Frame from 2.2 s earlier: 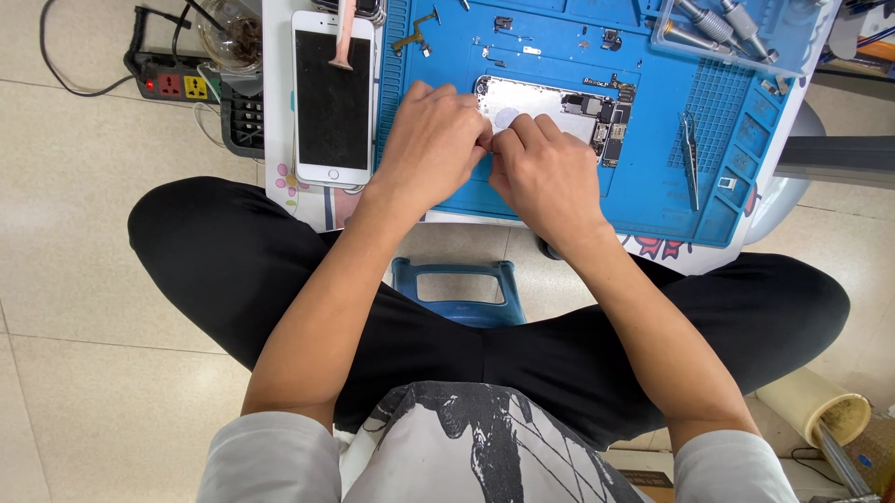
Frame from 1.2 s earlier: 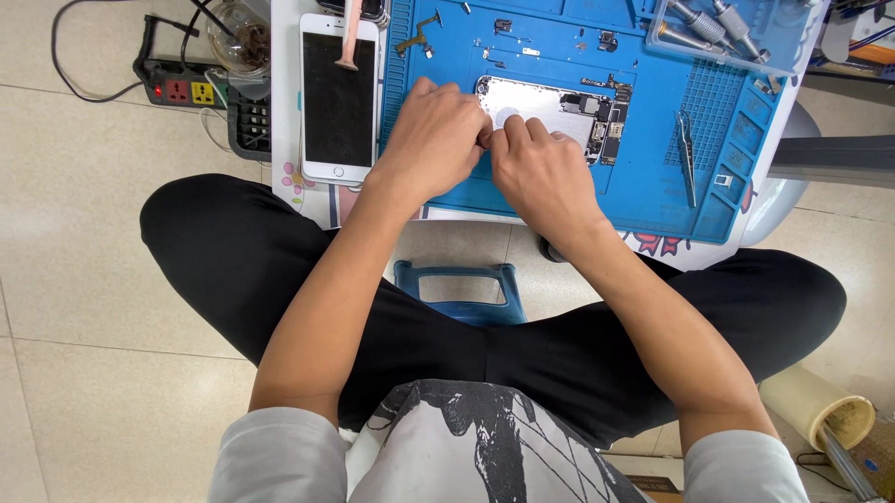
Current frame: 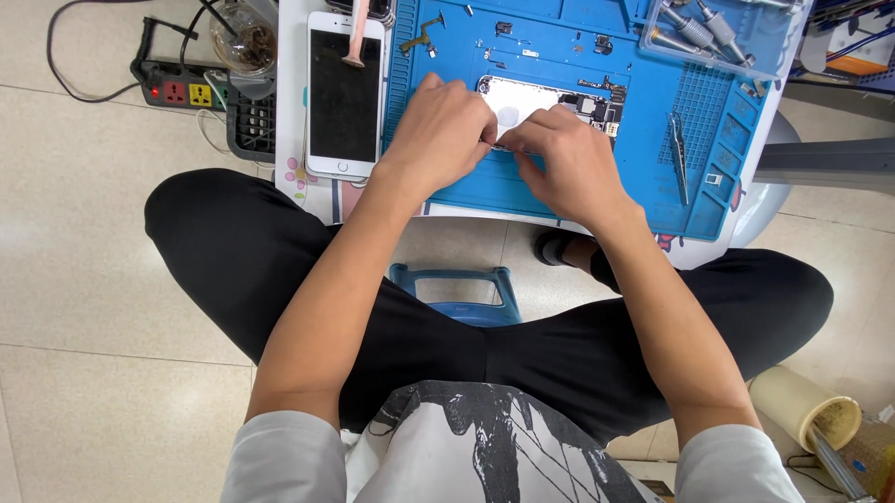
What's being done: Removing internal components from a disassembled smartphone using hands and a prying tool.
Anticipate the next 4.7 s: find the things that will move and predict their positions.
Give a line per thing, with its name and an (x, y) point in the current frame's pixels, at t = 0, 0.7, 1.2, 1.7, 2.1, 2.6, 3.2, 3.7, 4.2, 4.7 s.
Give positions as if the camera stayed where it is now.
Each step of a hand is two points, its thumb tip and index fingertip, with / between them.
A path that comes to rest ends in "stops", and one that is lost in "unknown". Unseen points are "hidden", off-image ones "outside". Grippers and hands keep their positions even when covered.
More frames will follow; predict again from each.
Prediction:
opened silver phone housing: (543, 117) (542, 116) (542, 116) (552, 122) (552, 125) (547, 131) (547, 105) (556, 106) stops
left hand: (489, 143)/(486, 141) (490, 145)/(496, 104) (487, 148)/(514, 78) (488, 144)/(518, 76) (487, 148)/(518, 97) (477, 140)/(517, 105) (475, 105)/(517, 83) (482, 111)/(516, 83) (483, 111)/(516, 82) (484, 103)/(516, 78)
right hand: (524, 151)/(504, 145) (529, 151)/(516, 143) (527, 150)/(504, 145) (527, 147)/(504, 144) (527, 146)/(510, 146) (577, 125)/(572, 110) (572, 96)/(574, 85) (522, 131)/(515, 127) (520, 129)/(513, 120) (523, 119)/(521, 123)

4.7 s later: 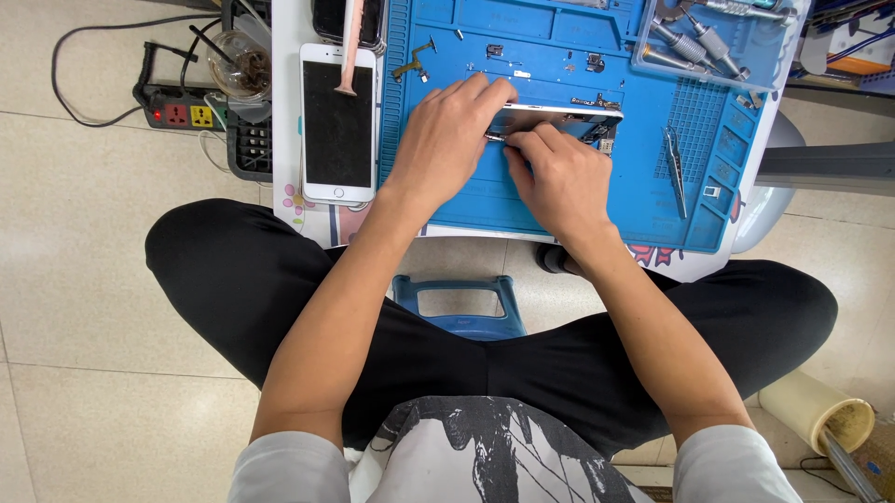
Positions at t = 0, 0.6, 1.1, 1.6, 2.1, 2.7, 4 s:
opened silver phone housing: (547, 124) (547, 119) (544, 113) (547, 112) (547, 111) (545, 111) (539, 105)
right hand: (515, 141)/(513, 145) (514, 127)/(520, 145) (535, 153)/(536, 152) (539, 156)/(538, 148) (524, 162)/(518, 160) (523, 142)/(516, 138) (512, 126)/(494, 133)

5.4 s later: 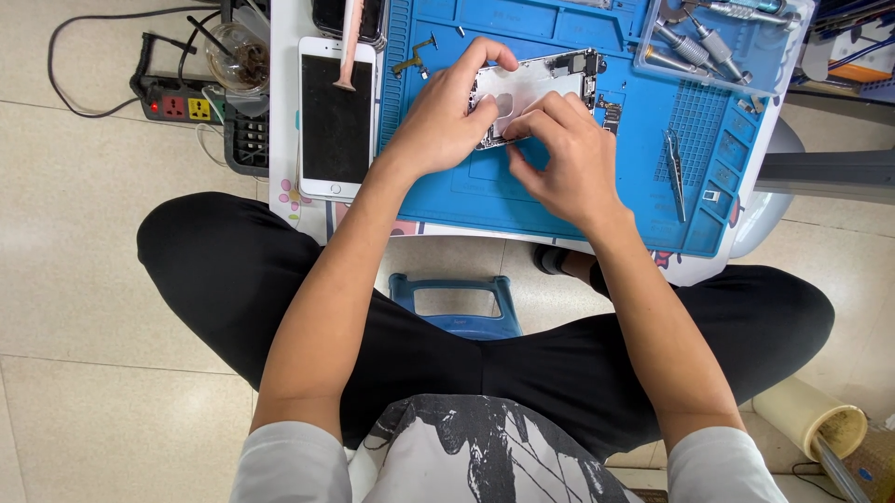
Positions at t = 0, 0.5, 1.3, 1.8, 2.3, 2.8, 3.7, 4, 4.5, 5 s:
left hand: (482, 103)/(509, 74) (483, 102)/(511, 70) (491, 95)/(518, 63) (493, 94)/(520, 67) (491, 93)/(517, 67) (494, 95)/(520, 68) (495, 135)/(506, 84) stops

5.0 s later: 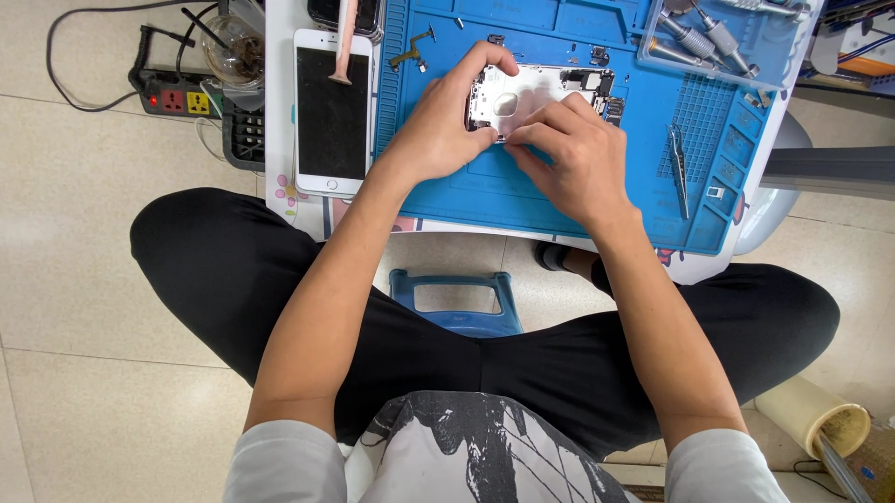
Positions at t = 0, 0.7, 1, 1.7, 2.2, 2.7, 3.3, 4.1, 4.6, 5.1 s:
opened silver phone housing: (538, 103) (541, 108) (540, 111) (538, 111) (538, 110) (545, 110) (548, 121) (544, 122) stops
left hand: (495, 136)/(512, 77) (487, 136)/(509, 86) (492, 138)/(510, 87) (498, 136)/(509, 84) (497, 136)/(508, 84) (495, 135)/(514, 88) (494, 131)/(535, 79) (497, 143)/(524, 101) stops
right hand: (508, 136)/(513, 139) (511, 142)/(516, 137) (503, 148)/(515, 141) (512, 147)/(515, 143) (513, 143)/(513, 140) (520, 150)/(517, 138) (549, 113)/(550, 102) (513, 127)/(535, 93) (520, 118)/(532, 93) (513, 117)/(533, 95)

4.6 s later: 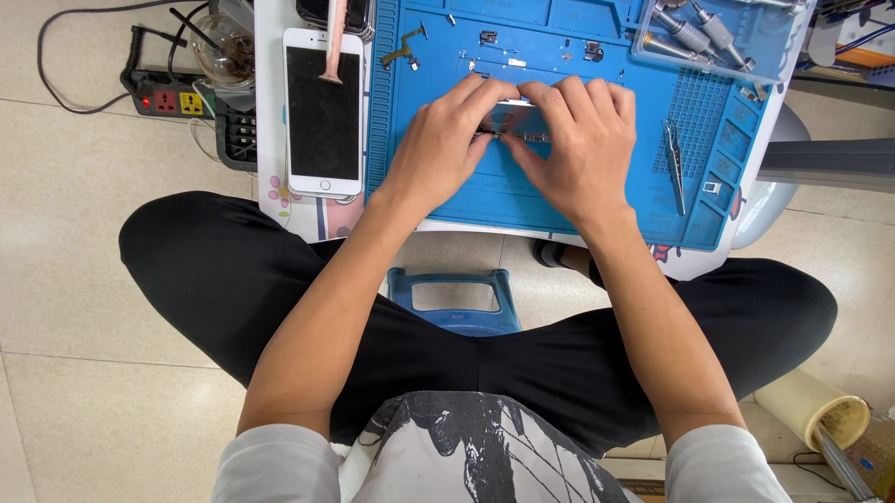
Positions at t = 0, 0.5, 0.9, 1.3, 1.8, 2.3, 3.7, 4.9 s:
metal tweezers: (674, 166) (674, 166) (674, 166) (674, 166) (674, 166) (674, 166) (707, 129) (554, 147)
left hand: (489, 141)/(514, 99) (491, 140)/(512, 101) (493, 140)/(510, 100) (483, 136)/(508, 99) (492, 138)/(511, 97) (487, 138)/(511, 94) (487, 162)/(509, 86) (491, 148)/(522, 80)
right hand: (513, 115)/(524, 91) (506, 115)/(525, 92) (505, 117)/(526, 92) (509, 116)/(524, 91) (503, 125)/(521, 83) (509, 127)/(520, 77) (693, 119)/(705, 119) (530, 154)/(530, 148)

